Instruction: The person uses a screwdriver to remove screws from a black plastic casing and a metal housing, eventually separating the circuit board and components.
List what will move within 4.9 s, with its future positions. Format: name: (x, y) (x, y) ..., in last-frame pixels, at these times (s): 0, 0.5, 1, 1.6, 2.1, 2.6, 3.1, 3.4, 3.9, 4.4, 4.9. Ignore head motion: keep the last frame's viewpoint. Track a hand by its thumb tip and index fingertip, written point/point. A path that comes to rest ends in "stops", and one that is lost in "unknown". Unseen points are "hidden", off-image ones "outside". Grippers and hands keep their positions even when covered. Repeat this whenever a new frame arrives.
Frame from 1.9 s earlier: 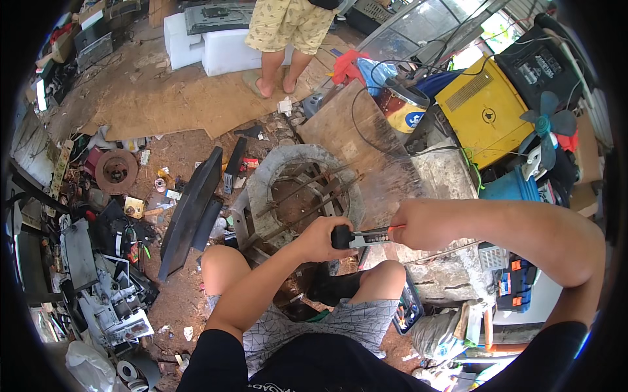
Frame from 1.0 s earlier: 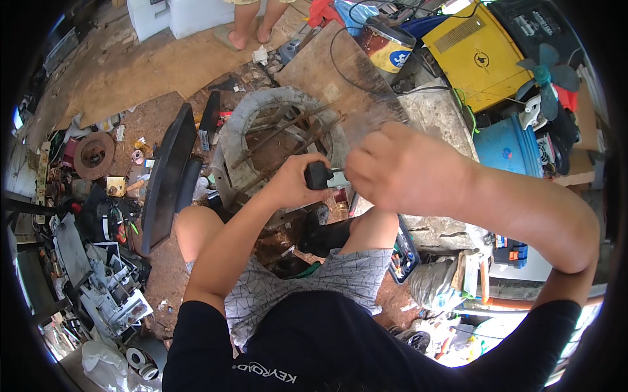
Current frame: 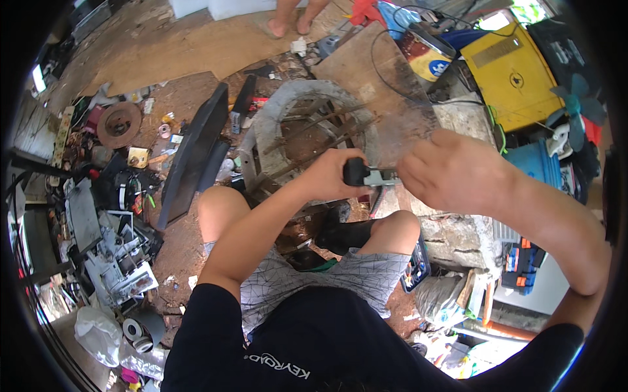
orange-handled screwdriver: hidden (418, 167) (404, 157) (413, 159) (413, 161) (413, 160) (422, 163) (475, 155) (411, 213) (398, 163) (397, 174)
long black plastic panel: (355, 172) (358, 174) (354, 172) (353, 173) (355, 174) (354, 173) (354, 173) (354, 174) (347, 172) (343, 167) (296, 158)
silver metal housing: (384, 178) (393, 177) (393, 175) (395, 175) (402, 176) (402, 175) (400, 175) (403, 174) (405, 176) (389, 185) (385, 185)
left hand: (367, 194)/(361, 170) (369, 195)/(364, 170) (368, 194)/(362, 170) (366, 192)/(361, 168) (366, 194)/(362, 172) (366, 193)/(362, 170) (367, 193)/(362, 170) (367, 197)/(361, 172) (359, 195)/(359, 164) (358, 178)/(348, 150) (273, 115)/(286, 114)
right hand: (426, 180)/(426, 173) (435, 181)/(435, 168) (421, 161)/(408, 138) (430, 172)/(417, 134) (427, 174)/(414, 129) (431, 170)/(418, 137) (437, 169)/(433, 141) (485, 167)/(493, 145) (420, 223)/(419, 210) (390, 163)/(399, 161) (386, 176)/(398, 168)

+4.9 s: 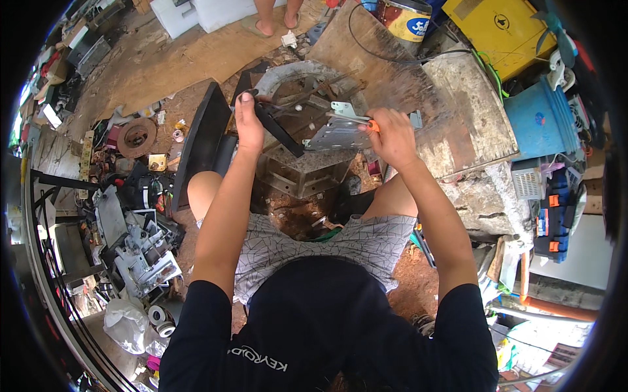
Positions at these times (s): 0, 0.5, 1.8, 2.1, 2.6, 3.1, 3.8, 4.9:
orange-handled screwdriver: (371, 124) (477, 120) (382, 145) (375, 146) (357, 160) (327, 159) (324, 157) (324, 169)
long black plastic panel: (274, 127) (177, 119) (266, 166) (288, 180) (294, 183) (293, 181) (291, 180) (286, 174)
silver metal housing: (351, 132) (403, 102) (342, 121) (341, 115) (320, 114) stops
gray cable with white connectors: hidden (185, 69) (299, 138) (303, 150) (311, 168) (311, 171) (310, 174) (300, 173)
small blue circuit board: hidden (134, 125) hidden (261, 156) (281, 150) stops
left hand: (244, 94)/(258, 92) (106, 138)/(122, 116) (200, 124)/(229, 124) (233, 144)/(259, 143) (252, 133)/(283, 136) (256, 130)/(289, 133) stops
right hand: (360, 128)/(371, 119) (464, 110)/(464, 107) (385, 122)/(380, 126) (381, 124)/(374, 128) (361, 161)/(358, 157) (333, 164)/(330, 151) (331, 163)/(325, 150) (325, 166)/(321, 175)

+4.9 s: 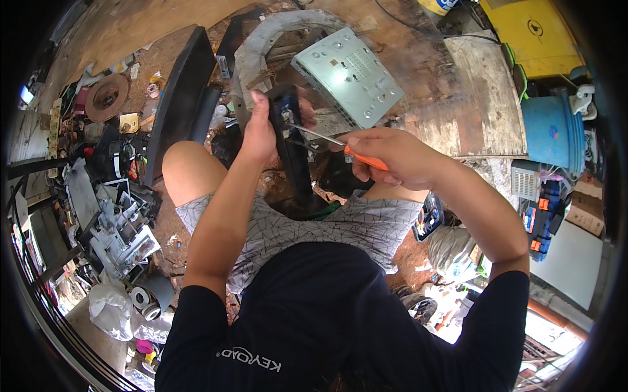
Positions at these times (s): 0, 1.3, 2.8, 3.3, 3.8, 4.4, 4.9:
orange-handled screwdriver: (347, 149) (333, 115) (308, 93) (314, 91) (348, 120) (306, 158) (299, 174)
long black plastic panel: (292, 147) (296, 146) (297, 149) (295, 148) (295, 154) (295, 156) (291, 161)
gray cable with white connectors: (310, 147) (312, 132) (315, 132) (313, 131) (305, 131) (294, 130) (287, 143)
small blue circuit board: (286, 118) (280, 109) (277, 106) (275, 105) (278, 112) (277, 110) (273, 113)
left hand: (251, 89)/(299, 93) (241, 84)/(290, 89) (241, 87)/(288, 88) (236, 87)/(284, 87) (240, 86)/(291, 90) (239, 87)/(287, 90) (234, 88)/(287, 94)
right hand: (351, 148)/(340, 155) (338, 118)/(335, 108) (330, 102)/(302, 72) (344, 94)/(337, 76) (356, 134)/(343, 120) (301, 145)/(306, 131) (295, 157)/(300, 147)

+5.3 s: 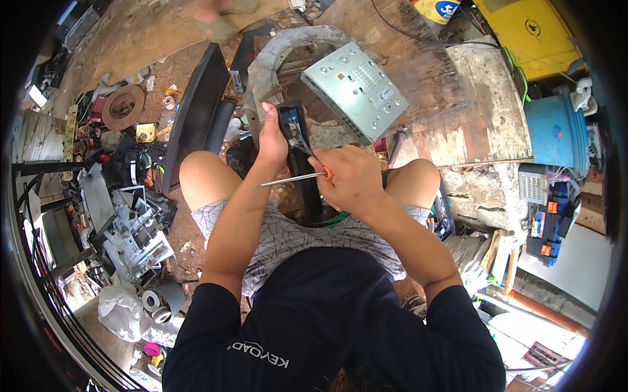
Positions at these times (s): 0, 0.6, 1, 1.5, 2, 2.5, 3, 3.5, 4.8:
orange-handled screwdriver: (315, 175) (387, 121) (406, 154) (464, 141) (425, 147) (422, 107) (83, 140) (394, 155) (358, 163)
long black plastic panel: (302, 164) (304, 171) (294, 194) (257, 161) (274, 167) (302, 164) (305, 157) (304, 187) (302, 194)
gray cable with white connectors: (305, 148) (353, 125) (372, 157) (434, 123) (398, 129) (405, 135) hidden hidden hidden
small blue circuit board: (291, 124) (313, 125) (325, 155) (239, 92) (249, 118) (266, 127) (281, 135) (295, 143) (300, 148)
left hand: (260, 102)/(300, 111) (297, 90)/(328, 116) (329, 111)/(337, 147) (203, 59)/(260, 72) (216, 94)/(254, 102) (257, 104)/(287, 110) (270, 106)/(292, 109) (271, 115)/(301, 124) (285, 113)/(316, 118)
right hand: (317, 162)/(320, 156) (376, 132)/(378, 131) (396, 151)/(395, 148) (441, 133)/(434, 131) (400, 140)/(391, 133) (402, 113)/(397, 112) (42, 138)/(69, 116) (397, 165)/(388, 147) (368, 171)/(358, 159)

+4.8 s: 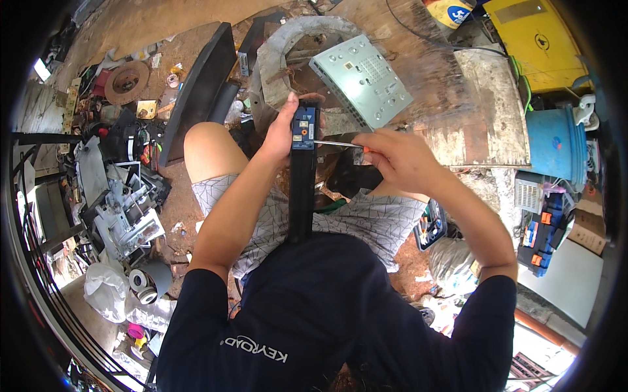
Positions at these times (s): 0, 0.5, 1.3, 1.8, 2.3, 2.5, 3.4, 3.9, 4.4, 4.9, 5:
orange-handled screwdriver: (361, 147) (326, 150) (320, 138) (369, 113) (397, 136) (412, 151) (456, 197) (383, 281) (436, 231) (363, 198) (359, 199)
long black plastic panel: (302, 174) (305, 173) (306, 178) (305, 174) (301, 169) (301, 170) (285, 148) (280, 152) (295, 152) (311, 160) (309, 158)
small blue circuit board: (304, 128) (310, 129) (318, 134) (351, 112) (375, 130) (384, 142) (439, 184) (374, 275) hidden hidden hidden
left hand: (293, 92)/(322, 101) (286, 93)/(323, 103) (306, 98)/(331, 113) (295, 97)/(321, 109) (283, 94)/(318, 101) (278, 92)/(319, 99) (285, 66)/(313, 70) (294, 77)/(320, 76) (290, 65)/(316, 65) (250, 84)/(288, 72) (243, 87)/(284, 75)
right hand: (371, 155)/(361, 143) (323, 162)/(327, 128) (324, 152)/(326, 127) (347, 119)/(350, 110) (382, 132)/(374, 128) (394, 145)/(389, 136) (445, 197)/(444, 186) (376, 276)/(373, 281) (428, 227)/(424, 225) (355, 211)/(343, 194) (353, 212)/(341, 193)

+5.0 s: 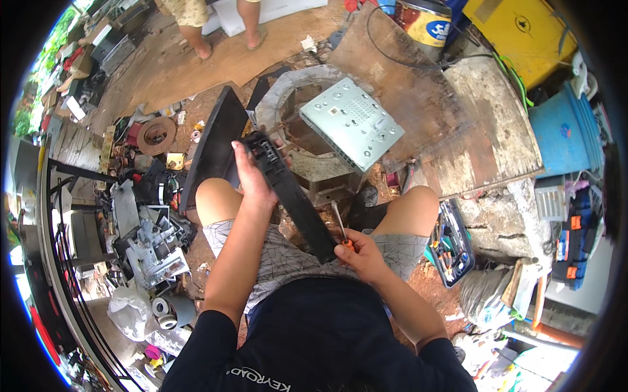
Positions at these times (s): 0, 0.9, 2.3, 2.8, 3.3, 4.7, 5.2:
orange-handled screwdriver: (344, 235) (382, 189) (359, 198) (353, 207) (351, 224) (365, 252) (395, 246)
long black plastic panel: (291, 199) (156, 184) (164, 254) (110, 233) hidden hidden hidden
left hand: (231, 143)/(268, 129) (167, 197)/(174, 188) (172, 257)/(174, 254) (114, 236)/(119, 229) (156, 161)/(162, 153) (339, 151)/(335, 162) (315, 212)/(310, 205)
right hand: (336, 247)/(329, 231) (373, 186)/(369, 176) (362, 214)/(361, 203) (357, 217)/(358, 210) (351, 232)/(349, 221) (369, 260)/(378, 246) (384, 232)/(388, 223)

